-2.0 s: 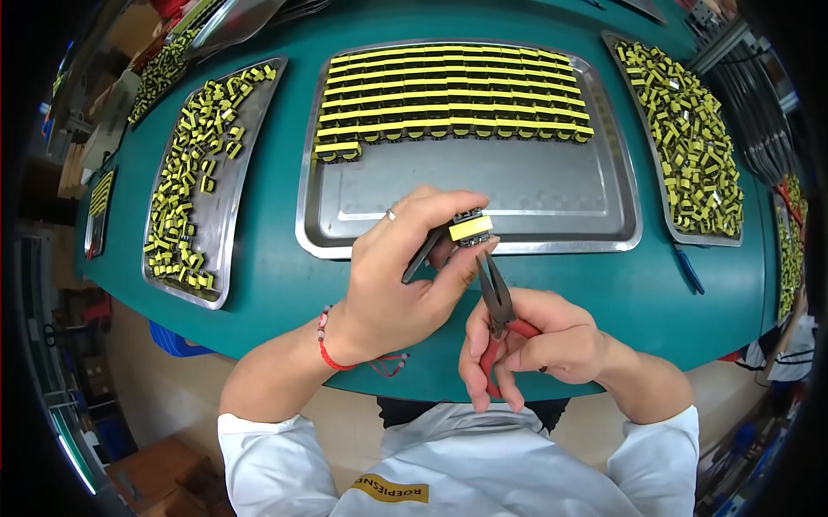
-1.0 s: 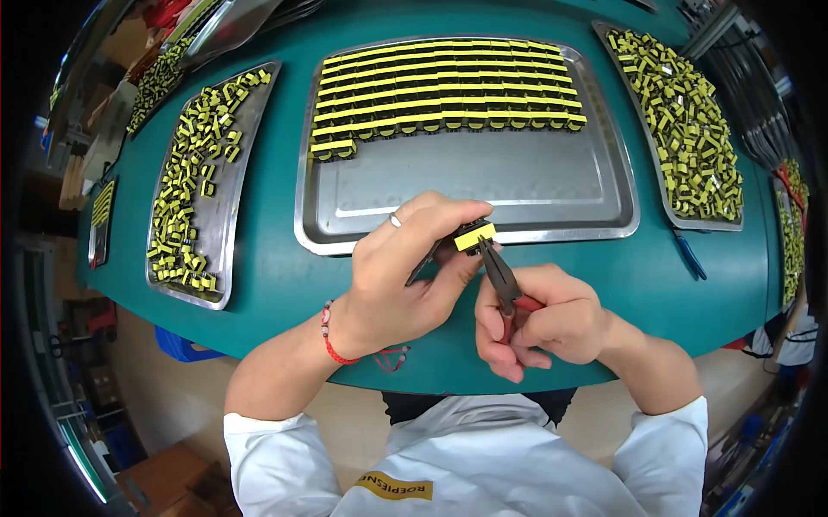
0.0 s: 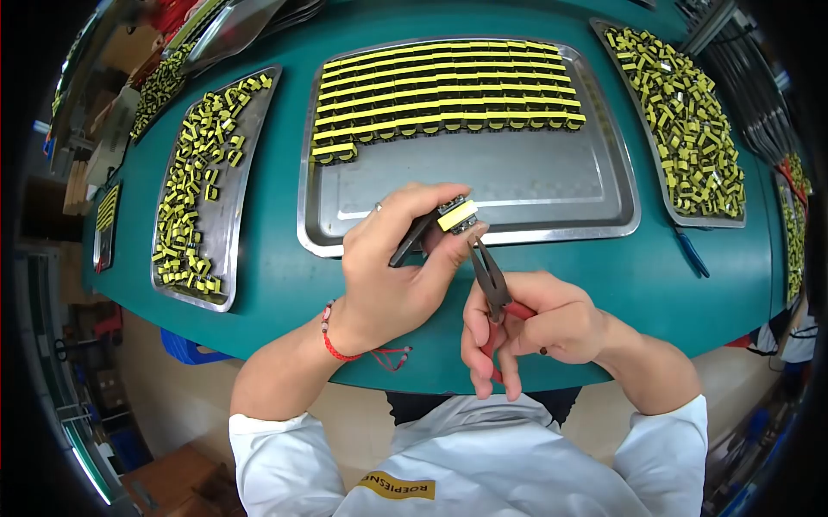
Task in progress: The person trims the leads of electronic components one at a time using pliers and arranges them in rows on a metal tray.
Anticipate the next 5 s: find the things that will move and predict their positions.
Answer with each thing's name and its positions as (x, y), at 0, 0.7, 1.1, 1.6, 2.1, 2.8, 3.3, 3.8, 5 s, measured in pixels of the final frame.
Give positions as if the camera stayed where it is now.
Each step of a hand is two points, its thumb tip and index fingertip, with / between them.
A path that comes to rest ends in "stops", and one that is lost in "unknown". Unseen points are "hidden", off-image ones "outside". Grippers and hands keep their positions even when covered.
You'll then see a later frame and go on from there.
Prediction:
red-handled pliers: (497, 300) (502, 285) (530, 261) (525, 271) (526, 277) (527, 246) (530, 247) (519, 251) (528, 256)
dark square plate: (410, 240) (418, 240) (439, 255) (434, 247) (447, 258) (446, 263) (436, 245) (442, 267) (440, 246)
yellow and black component: (457, 216) (462, 217) (483, 238) (468, 257) (469, 263) (460, 246) (440, 245) (460, 246) (451, 259)
left hand: (460, 232)/(457, 192) (467, 230)/(470, 194) (503, 254)/(491, 227) (373, 191)/(488, 179) (405, 211)/(502, 190) (446, 197)/(496, 190) (456, 219)/(465, 173) (449, 195)/(490, 189) (473, 245)/(480, 173)
right hand: (528, 351)/(481, 337) (520, 331)/(485, 314) (478, 274)/(506, 234) (469, 280)/(478, 237) (469, 286)/(478, 245) (489, 246)/(479, 221) (489, 242)/(485, 219) (471, 265)/(474, 232) (471, 290)/(471, 240)

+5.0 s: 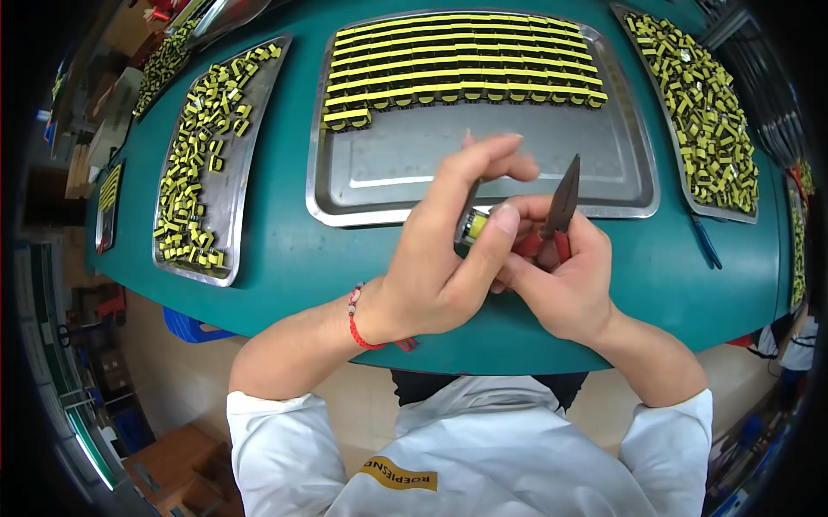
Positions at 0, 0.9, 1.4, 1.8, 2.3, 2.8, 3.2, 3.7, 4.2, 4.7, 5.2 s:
red-handled pliers: (554, 230) (550, 228) (559, 223) (555, 226) (587, 290) (581, 206) (403, 125) (372, 99) (496, 319) (529, 273) (532, 273)
dark square plate: (464, 213) (486, 229) (481, 231) (475, 226) (465, 217) (329, 110) (257, 101) (272, 97) (226, 139) hidden hidden
yellow and black component: (476, 227) hidden hidden (486, 222) (535, 233) (529, 208) (394, 137) (386, 126) (378, 117) stops
left hand: (500, 214)/(509, 138) (538, 262)/(501, 113) (537, 273)/(515, 134) (498, 211)/(537, 173) (517, 206)/(537, 211) (354, 76)/(368, 89) (259, 71)/(281, 90) (271, 74)/(294, 88) (254, 87)/(287, 103) unknown
right hand: (492, 263)/(494, 210) (504, 253)/(493, 201) (498, 260)/(502, 204) (495, 243)/(502, 202) (503, 255)/(556, 228) (515, 242)/(544, 197) (391, 154)/(419, 138) (378, 129)/(390, 107) (464, 346)/(470, 323) (497, 303)/(489, 287) (495, 298)/(494, 278)

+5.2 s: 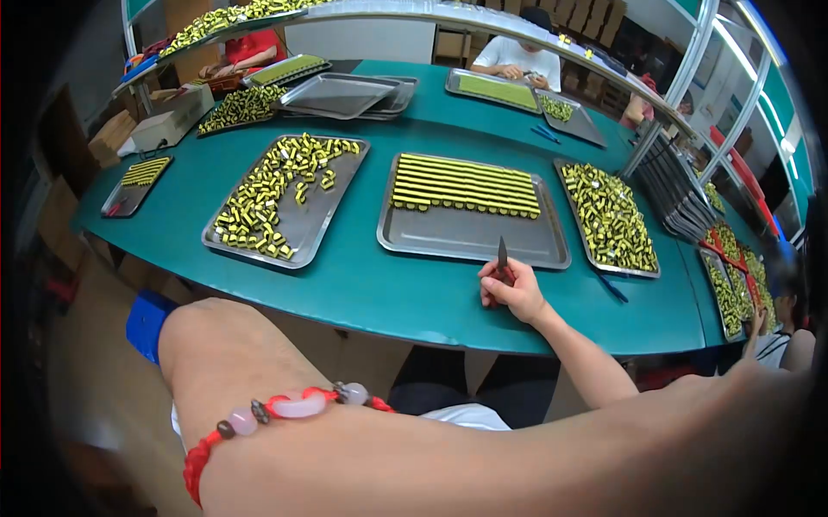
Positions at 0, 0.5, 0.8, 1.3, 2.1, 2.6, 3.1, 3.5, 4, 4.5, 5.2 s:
red-handled pliers: (502, 269) (503, 271) (501, 270) (500, 271) (499, 254) (497, 264) (495, 274) (496, 273) (494, 265) (499, 245) (502, 255)
yellow and black component: hidden hidden hidden hidden hidden hidden hidden hidden (406, 150) (480, 214) (483, 210)
left hand: (648, 378)/(664, 283) (685, 354)/(700, 305) (711, 335)/(724, 301) (701, 312)/(708, 294) (686, 300)/(687, 292) (570, 220)/(569, 220) (334, 182)/(327, 172) (332, 173)/(330, 167) (407, 150)/(405, 148) (489, 220)/(487, 205) (484, 208)/(485, 207)
right hand: (484, 282)/(483, 277) (484, 283)/(482, 278) (484, 284)/(481, 279) (485, 283)/(481, 277) (484, 279)/(482, 274) (479, 269)/(471, 268) (482, 285)/(480, 281) (481, 283)/(480, 279) (479, 279)/(478, 274) (498, 265)/(486, 247) (506, 275)/(489, 261)

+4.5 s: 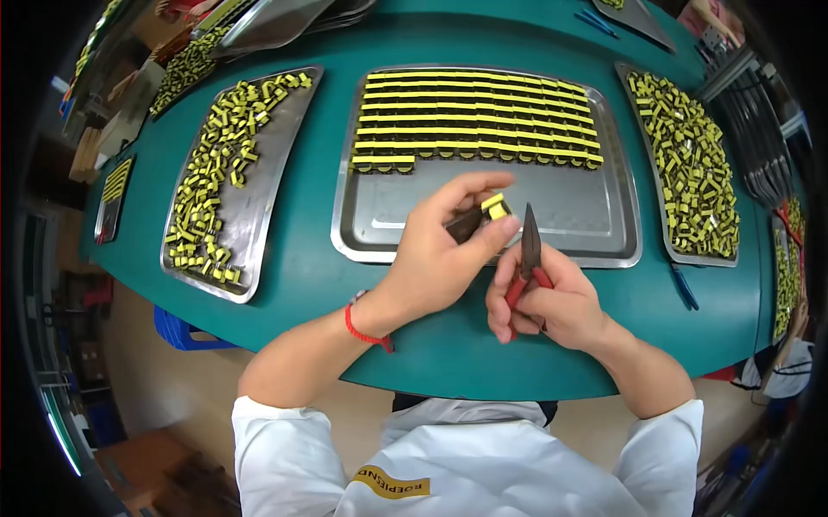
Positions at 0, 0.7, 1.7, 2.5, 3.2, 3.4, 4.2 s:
red-handled pliers: (529, 268) (533, 287) (536, 285) (524, 303) (522, 290) (552, 272) (553, 290)
dark square plate: (463, 225) (465, 227) (471, 242) (472, 244) (472, 247) (472, 246) (490, 255)
yellow and black component: (495, 208) (500, 206) (523, 225) (506, 247) (501, 229) (504, 235) (504, 268)
left hand: (512, 224)/(510, 182) (501, 209)/(507, 190) (511, 246)/(520, 204) (494, 250)/(523, 222) (504, 241)/(509, 216) (518, 244)/(516, 228) (453, 206)/(537, 205)
right hand: (523, 305)/(504, 274) (534, 328)/(506, 308) (541, 324)/(519, 309) (531, 341)/(515, 331) (529, 331)/(505, 317) (512, 294)/(529, 261) (502, 287)/(519, 254)

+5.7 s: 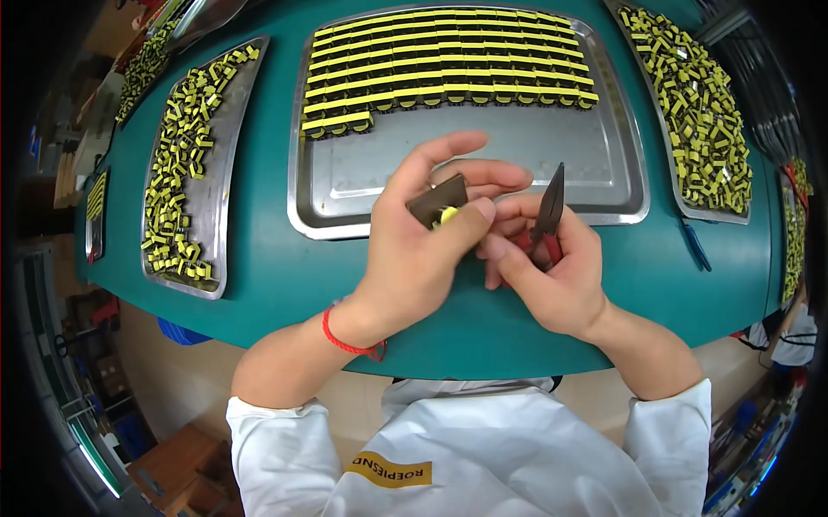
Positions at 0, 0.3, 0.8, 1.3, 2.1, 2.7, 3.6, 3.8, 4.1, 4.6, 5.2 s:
red-handled pliers: (545, 233) (543, 236) (539, 243) (544, 244) (555, 309) (537, 267) (383, 109) (446, 146) (489, 260) (485, 281) (483, 292)
dark square plate: (436, 204) (447, 239) (490, 245) (458, 225) (408, 196) hidden hidden hidden (353, 203) (388, 228) (396, 241)
yellow and black component: (449, 216) (463, 240) (477, 240) (490, 241) (504, 259) (485, 250) (401, 137) (384, 117) stops
yellow and black component: hidden hidden hidden hidden hidden hidden hidden (216, 107) (402, 182) (442, 210) (421, 212)
left hand: (483, 205)/(482, 145) (486, 222)/(493, 147) (515, 252)/(531, 145) (517, 238)/(541, 178) (452, 159)/(482, 160) (193, 168)/(186, 161) (196, 132)/(192, 131) (210, 112)/(221, 95) (413, 196)/(400, 141) (437, 225)/(442, 184) (384, 203)/(459, 183)
right hand: (495, 244)/(493, 211) (492, 274)/(490, 221) (492, 254)/(487, 218) (489, 258)/(491, 225) (484, 284)/(533, 268) (475, 283)/(488, 240) (386, 131)/(401, 116) (425, 191)/(410, 153) (496, 317)/(460, 280) (498, 331)/(456, 309) (510, 349)/(456, 323)

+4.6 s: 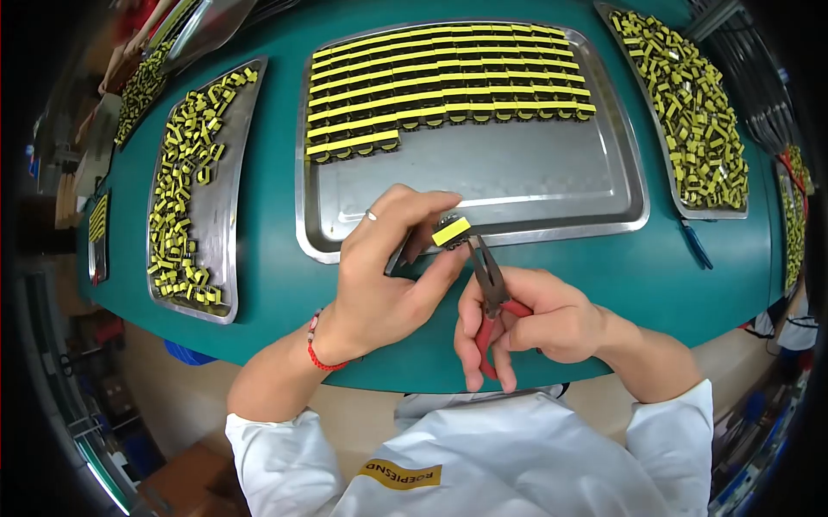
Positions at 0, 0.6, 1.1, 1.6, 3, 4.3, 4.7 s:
red-handled pliers: (495, 299) (494, 310) (491, 316) (486, 307) (485, 307) (536, 290) (514, 294)
dark square plate: (400, 252) (411, 268) (421, 280) (406, 280) (414, 288) (395, 242) (420, 268)
yellow and black component: (452, 233) (434, 238) (447, 258) (454, 242) (461, 247) (463, 263) (446, 270)
left hand: (447, 247)/(450, 208) (398, 232)/(468, 208) (412, 252)/(495, 245) (443, 254)/(464, 212) (454, 258)/(467, 220) (325, 188)/(433, 168) (372, 239)/(480, 194)
right hand: (510, 346)/(469, 328) (523, 362)/(470, 342) (520, 368)/(482, 357) (500, 345)/(464, 334) (507, 353)/(472, 343) (473, 291)/(479, 244) (458, 293)/(461, 248)

